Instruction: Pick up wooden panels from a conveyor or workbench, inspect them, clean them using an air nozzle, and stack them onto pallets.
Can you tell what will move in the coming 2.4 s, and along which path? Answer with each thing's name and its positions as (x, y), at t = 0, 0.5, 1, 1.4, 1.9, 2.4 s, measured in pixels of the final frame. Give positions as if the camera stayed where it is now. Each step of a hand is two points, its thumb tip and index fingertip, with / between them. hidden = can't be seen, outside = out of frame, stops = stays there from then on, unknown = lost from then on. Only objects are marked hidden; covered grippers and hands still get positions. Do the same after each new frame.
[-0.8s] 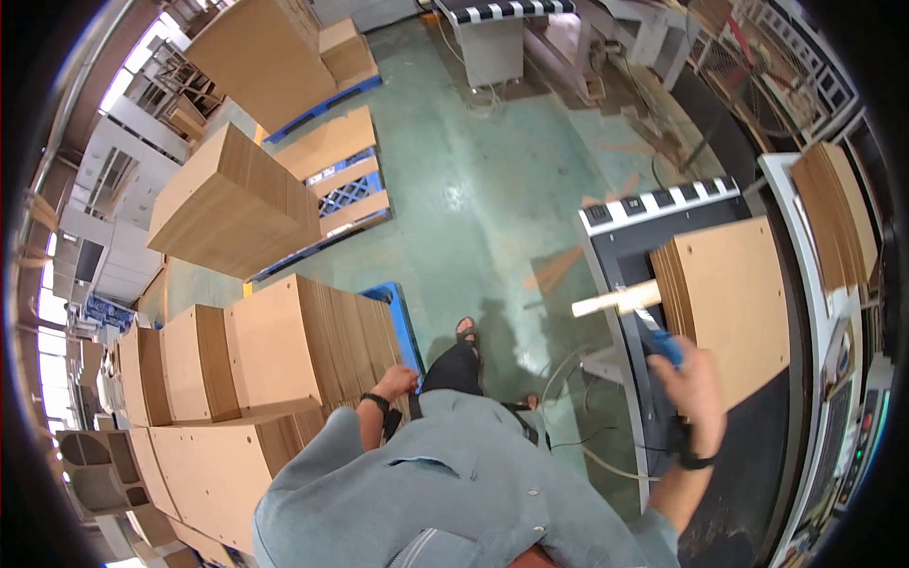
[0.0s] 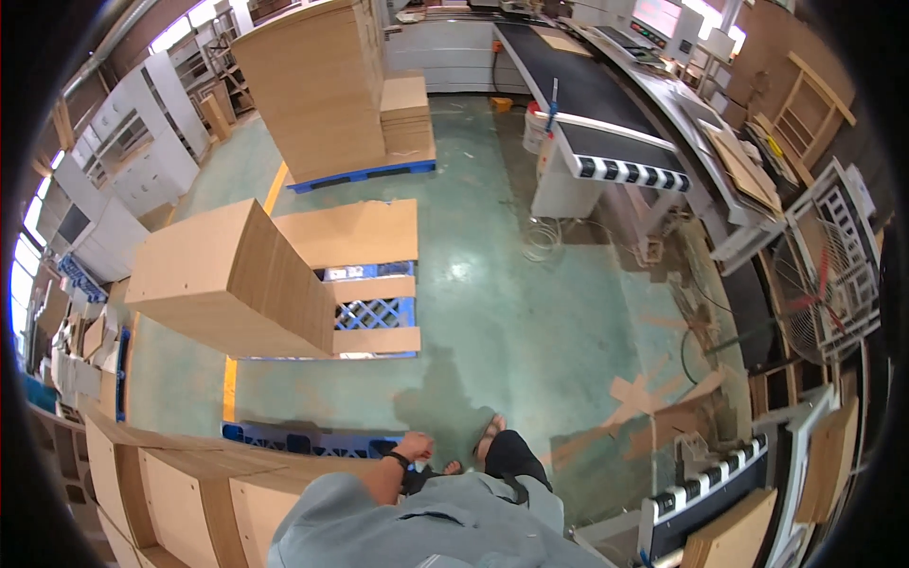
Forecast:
left hand: (432, 440)/(433, 446) (415, 313)/(416, 319) (397, 276)/(396, 276) (393, 155)/(395, 160) (455, 85)/(456, 90) (488, 72)/(489, 76)
right hand: (555, 457)/(564, 460) (573, 345)/(573, 354) (467, 145)/(465, 149) (511, 62)/(513, 63) (558, 61)/(565, 60) (550, 63)/(554, 65)

